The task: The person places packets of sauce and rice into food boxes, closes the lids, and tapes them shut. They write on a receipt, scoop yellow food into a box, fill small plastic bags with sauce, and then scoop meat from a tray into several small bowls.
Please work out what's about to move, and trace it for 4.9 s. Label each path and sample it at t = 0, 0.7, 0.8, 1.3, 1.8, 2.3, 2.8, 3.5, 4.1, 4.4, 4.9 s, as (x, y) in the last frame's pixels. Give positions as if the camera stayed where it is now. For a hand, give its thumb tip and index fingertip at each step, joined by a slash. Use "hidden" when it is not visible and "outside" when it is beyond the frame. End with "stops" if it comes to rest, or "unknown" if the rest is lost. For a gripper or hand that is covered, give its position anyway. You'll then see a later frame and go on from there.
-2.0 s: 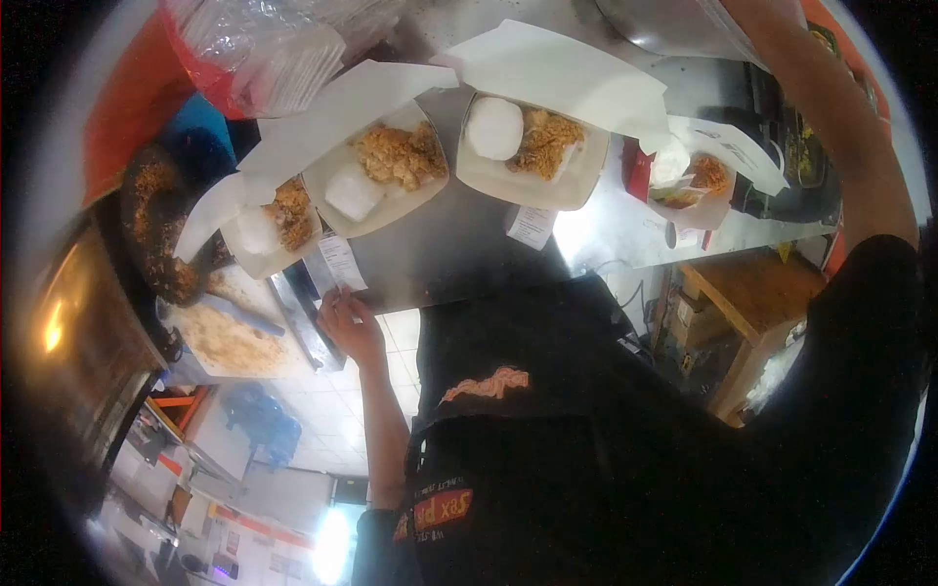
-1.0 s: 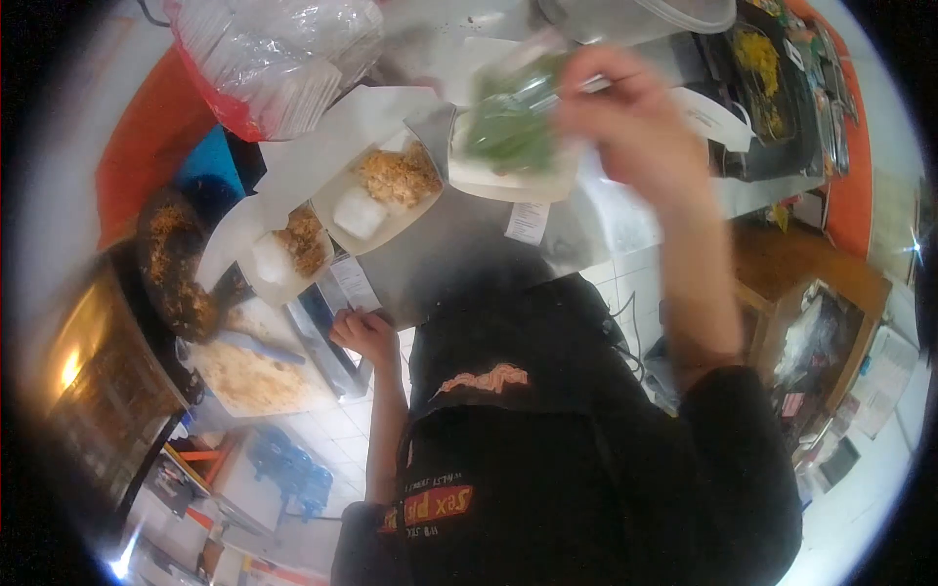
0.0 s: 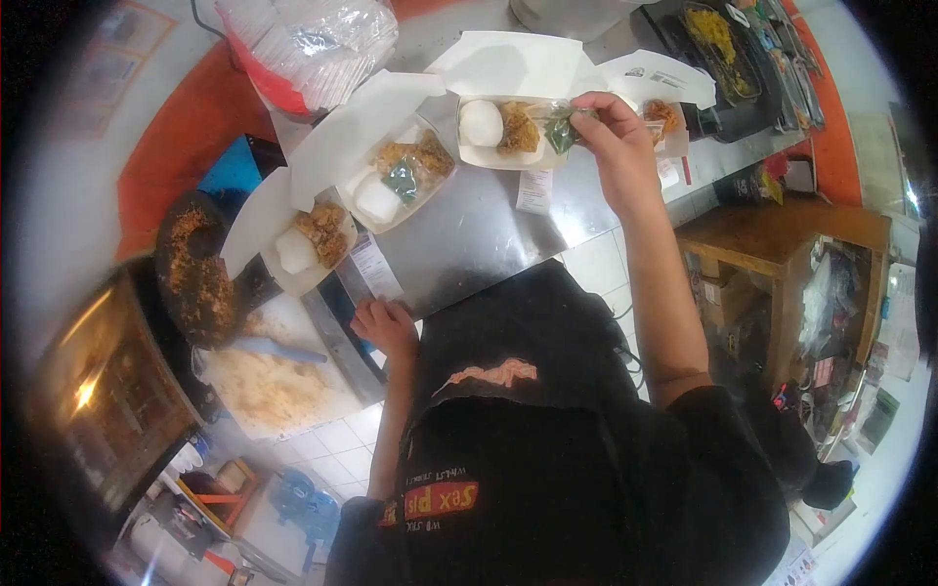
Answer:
clear packet of green leaves: (557, 129) (395, 230) (336, 242) (308, 247) stops
orange sauce packet: hidden hidden hidden hidden hidden hidden (809, 115) (808, 95) (594, 176) (521, 88) (517, 106)
left hand: (387, 304)/(383, 297) (389, 309)/(382, 300) (389, 310)/(382, 300) (385, 309)/(381, 296) (489, 326)/(499, 313) (554, 273)/(557, 261) (688, 212)/(679, 207) (757, 157)/(746, 149) (591, 180)/(578, 173) (525, 125)/(497, 94) (512, 119)/(481, 110)
right hand: (579, 120)/(576, 104) (402, 230)/(391, 206) (377, 234)/(365, 206) (590, 241)/(582, 227) (647, 271)/(640, 258) (755, 223)/(750, 212) (803, 135)/(803, 131) (809, 97)/(805, 95) (734, 129)/(720, 116) (730, 148)/(717, 137) (726, 163)/(716, 151)

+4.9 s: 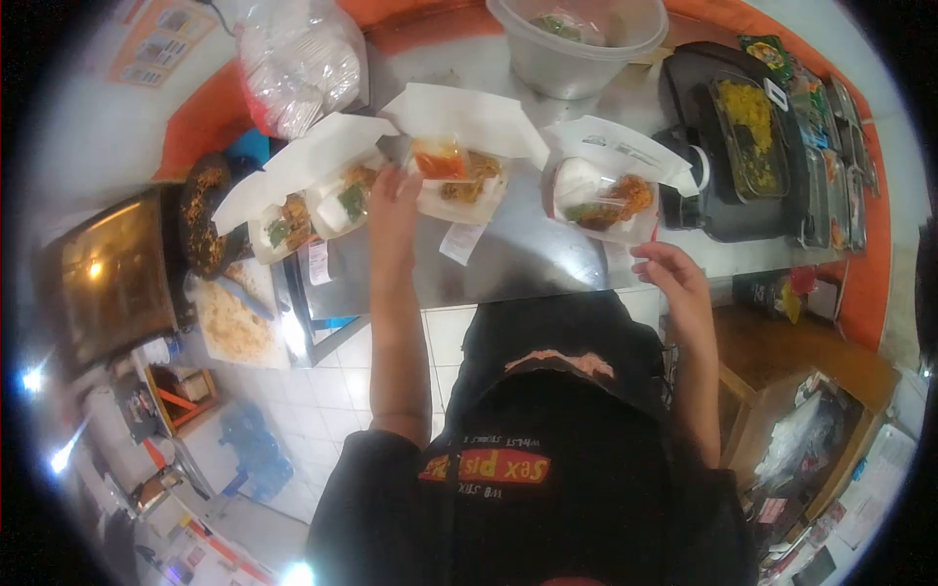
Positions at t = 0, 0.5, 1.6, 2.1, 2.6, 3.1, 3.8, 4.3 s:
orange sauce packet: (440, 161) (467, 173) stops
dark sauce packet: hidden hidden hidden (796, 121) (827, 140) (647, 229) (278, 215) (281, 213)
left hand: (410, 177)/(399, 162) (581, 358)/(603, 320) (758, 261)/(752, 243) (766, 255)/(761, 238) (812, 226)/(802, 200) (697, 238)/(687, 222) (315, 203)/(295, 196) (402, 144)/(400, 123)
right hand: (652, 266)/(646, 248) (702, 263)/(694, 248) (818, 140)/(818, 134) (816, 122)/(816, 120) (855, 138)/(849, 132) (795, 209)/(784, 196) (640, 223)/(637, 206) (533, 146)/(540, 141)

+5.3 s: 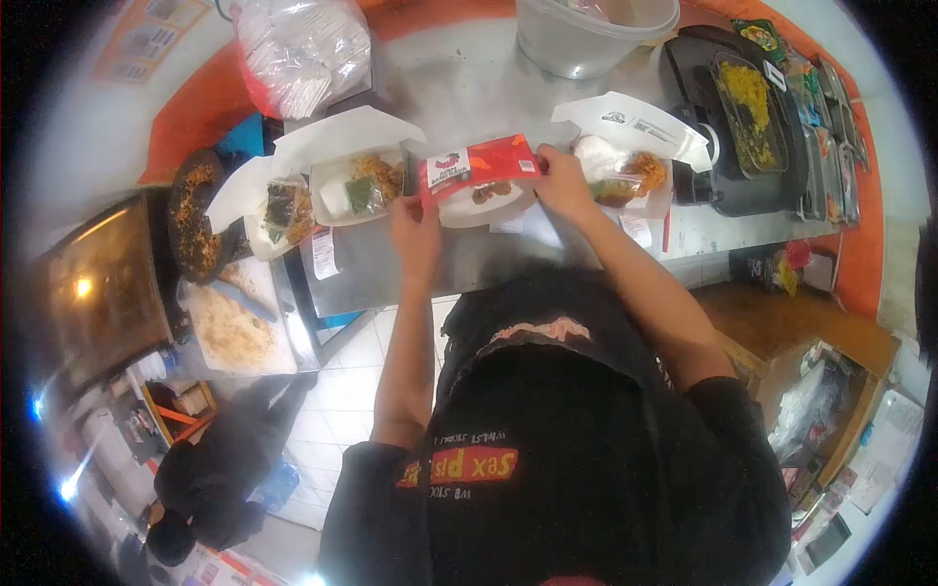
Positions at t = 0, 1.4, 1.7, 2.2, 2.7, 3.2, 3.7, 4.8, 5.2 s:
left hand: (431, 200)/(422, 202) (454, 248)/(437, 203) (451, 241)/(435, 205) (451, 244)/(446, 224) (453, 243)/(446, 222) (480, 229)/(467, 194) (501, 225)/(494, 175) (498, 223)/(503, 182) (502, 223)/(509, 181)
right hand: (521, 172)/(534, 167) (531, 218)/(531, 168) (525, 220)/(524, 176) (529, 217)/(523, 190) (527, 216)/(521, 194) (527, 224)/(522, 198) (531, 215)/(526, 192) (715, 180)/(727, 177) (712, 208)/(709, 207)

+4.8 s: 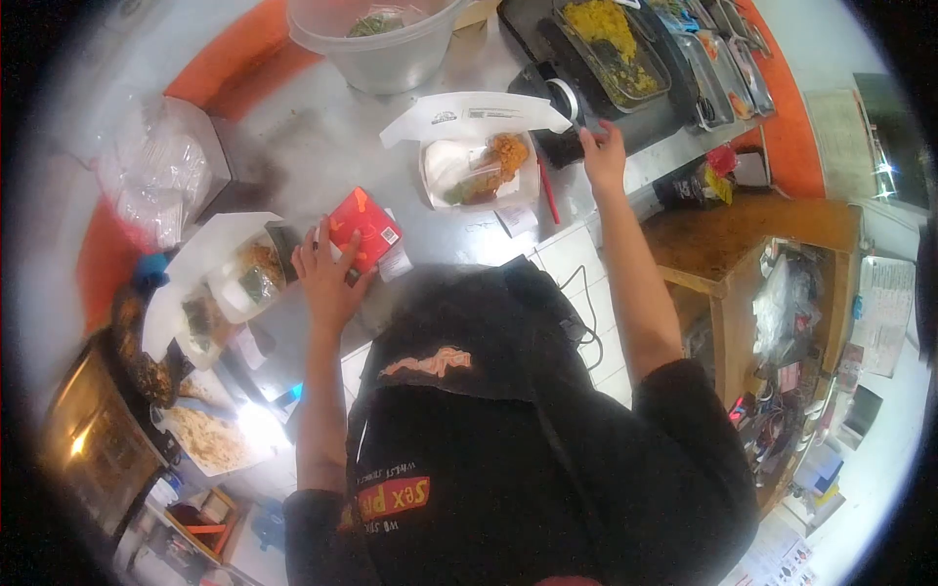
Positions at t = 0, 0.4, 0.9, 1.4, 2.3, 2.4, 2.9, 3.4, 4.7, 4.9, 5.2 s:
strip of clear tape: hidden (589, 152) (403, 258) (378, 259) hidden hidden hidden hidden hidden hidden hidden
left hand: (370, 268)/(357, 230) (373, 267)/(362, 227) (385, 260)/(361, 220) (385, 266)/(355, 221) (377, 260)/(356, 223) (377, 254)/(355, 220) (421, 208)/(384, 162) (435, 186)/(425, 178) (455, 211)/(440, 176) (453, 217)/(451, 191) (473, 206)/(476, 177)
right hand: (583, 132)/(597, 122) (591, 161)/(590, 160) (426, 258)/(423, 253) (383, 262)/(398, 245) (420, 231)/(424, 219) (475, 188)/(481, 178) (555, 146)/(554, 135) (533, 167)/(538, 161) (526, 209)/(523, 172) (531, 205)/(522, 180) (531, 203)/(524, 183)

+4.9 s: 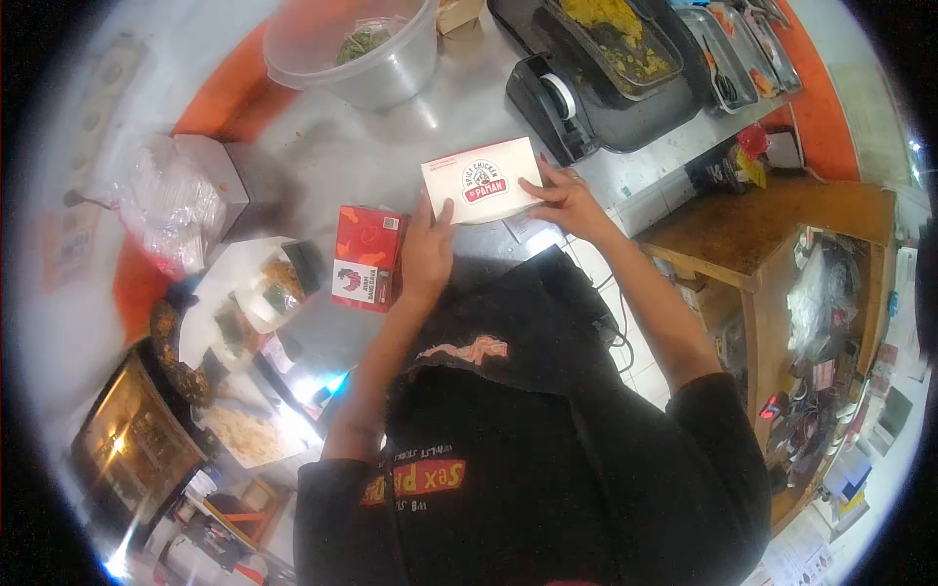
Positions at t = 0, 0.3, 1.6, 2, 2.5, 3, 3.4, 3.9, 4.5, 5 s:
white takeaway box with logo: (482, 182) (482, 179) (493, 172) (498, 169) (495, 165) (489, 175) (489, 177) (489, 177) (484, 178) (492, 173)
paper receipt with black label: (523, 227) (523, 227) (523, 227) (523, 227) (523, 227) (523, 227) (526, 218) (531, 208) (486, 176) (481, 177)
strip of clear tape: hidden hidden (583, 173) (510, 199) hidden hidden hidden hidden hidden hidden
strip of clear tape: hidden hidden hidden hidden hidden hidden hidden (598, 137) (516, 157) hidden
left hand: (453, 228)/(449, 203) (470, 218)/(470, 188) (500, 209)/(500, 170) (500, 205)/(498, 157) (496, 205)/(497, 152) (508, 232)/(496, 185) (516, 217)/(515, 232) (517, 235)/(519, 229) (459, 197)/(457, 175) (489, 218)/(485, 169)
right hand: (534, 210)/(521, 185) (534, 207)/(523, 188) (585, 174)/(586, 173) (508, 195)/(526, 196) (516, 195)/(540, 189) (578, 184)/(586, 186) (564, 181)/(573, 177) (598, 135)/(606, 128) (519, 161)/(523, 157) (533, 158)/(548, 151)

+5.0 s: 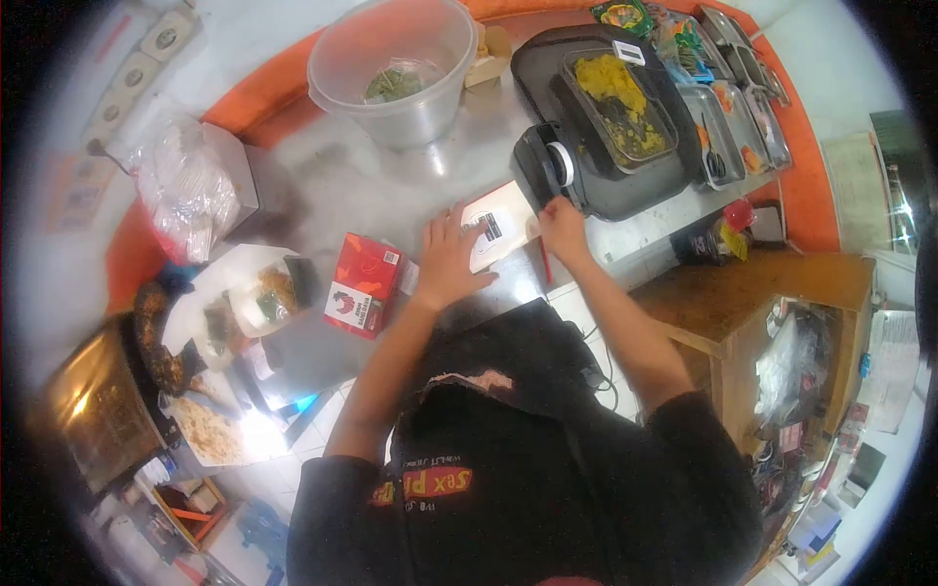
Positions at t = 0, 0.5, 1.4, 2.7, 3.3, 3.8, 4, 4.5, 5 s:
red takeaway box: (363, 284) (363, 284) (369, 257) (367, 262) (367, 262) (368, 256) (369, 251) (404, 238) (396, 244)
white takeaway box with logo: (491, 227) (582, 264) (736, 368) (712, 372) stops
paper receipt with black label: (482, 230) (580, 266) (739, 362) (715, 372) stops
long printed paper receipt: (409, 277) (409, 277) (409, 277) (439, 271) (440, 271) (443, 256) (443, 256) (450, 262) (450, 262)
red pen: (545, 261) (545, 261) (545, 261) (473, 292) (475, 284) (448, 249) stops
left hand: (482, 268)/(486, 222) (532, 317)/(533, 269) (398, 277)/(363, 241) (447, 304)/(433, 281) (451, 314)/(429, 272) (402, 291)/(371, 253) (380, 285)/(346, 245) (403, 275)/(387, 230) (307, 308)/(295, 298)
right hand: (529, 218)/(543, 213) (590, 278)/(589, 262) (741, 345)/(740, 348) (465, 288)/(457, 281) (458, 285)/(453, 280) (443, 275)/(459, 267) (443, 276)/(458, 267) (445, 269)/(459, 272) (484, 236)/(480, 237)

